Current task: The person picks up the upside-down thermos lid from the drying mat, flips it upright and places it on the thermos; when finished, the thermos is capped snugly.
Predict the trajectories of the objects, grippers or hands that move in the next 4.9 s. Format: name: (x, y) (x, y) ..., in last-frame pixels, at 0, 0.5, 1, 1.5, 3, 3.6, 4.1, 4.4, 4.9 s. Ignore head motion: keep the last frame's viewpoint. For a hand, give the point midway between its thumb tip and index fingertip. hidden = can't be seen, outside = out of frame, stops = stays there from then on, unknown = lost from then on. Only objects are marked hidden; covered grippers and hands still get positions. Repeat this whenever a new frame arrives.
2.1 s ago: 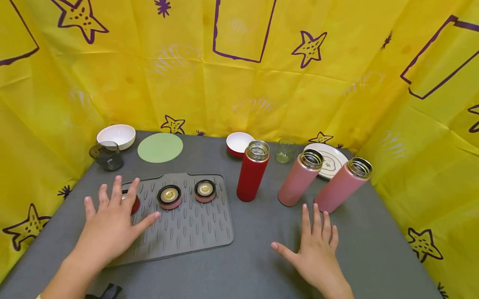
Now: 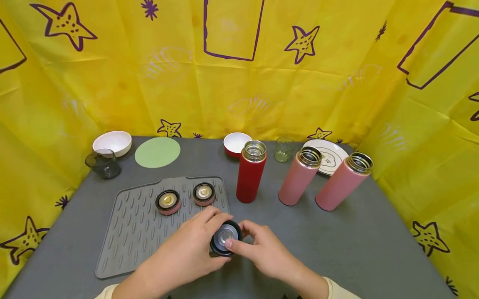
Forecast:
red thermos lid: (226, 238) (229, 227) (228, 225) (230, 221) (256, 143) stops
left hand: (227, 241) (227, 229) (229, 227) (233, 225) (258, 144) (257, 147) stops
right hand: (225, 244) (228, 230) (239, 226) (240, 221) (241, 193) stops

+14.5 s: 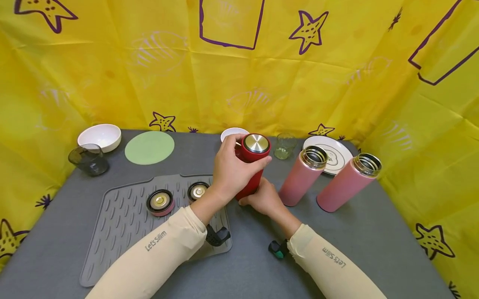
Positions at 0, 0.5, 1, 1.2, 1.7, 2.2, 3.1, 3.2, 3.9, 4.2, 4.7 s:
left hand: (255, 146) (257, 146) (255, 146) (255, 145) (256, 145) (256, 146) (255, 146) (255, 147) (212, 167) (174, 200) (159, 207)
right hand: (241, 195) (240, 195) (240, 195) (241, 195) (240, 194) (241, 194) (239, 195) (240, 194) (250, 203) (251, 215) (251, 223)

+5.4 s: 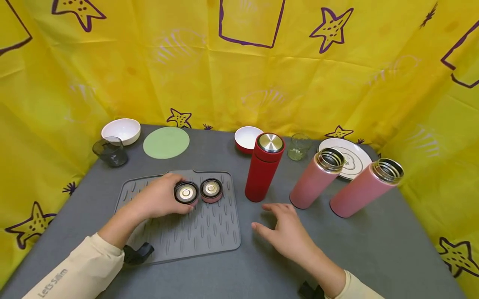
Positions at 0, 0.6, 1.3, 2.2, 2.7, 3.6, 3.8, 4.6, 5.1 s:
pink thermos lid: (186, 194) (237, 229) (242, 220) (239, 225) (220, 204) (227, 197) (235, 193) (291, 174) (294, 182)
pink thermos bottle: (315, 179) (315, 179) (315, 179) (315, 179) (315, 179) (290, 202) (286, 205) (278, 213) (277, 216)
left hand: (186, 197) (238, 233) (239, 215) (242, 227) (226, 209) (232, 204) (240, 200) (294, 181) (298, 189)
right hand: (254, 217) (231, 233) (235, 221) (248, 217) (310, 190) (274, 218) (269, 222) (265, 223) (264, 220)

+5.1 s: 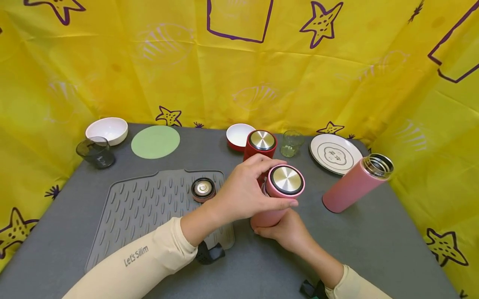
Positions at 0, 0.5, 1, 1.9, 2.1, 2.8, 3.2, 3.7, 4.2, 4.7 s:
pink thermos bottle: (270, 214) (270, 215) (270, 204) (271, 218) (270, 217) (271, 217) (274, 205) (273, 205) (275, 204) (274, 219)
left hand: (290, 187) (286, 186) (285, 184) (286, 184) (287, 185) (284, 186) (284, 183) (285, 184) (281, 181) (287, 183)

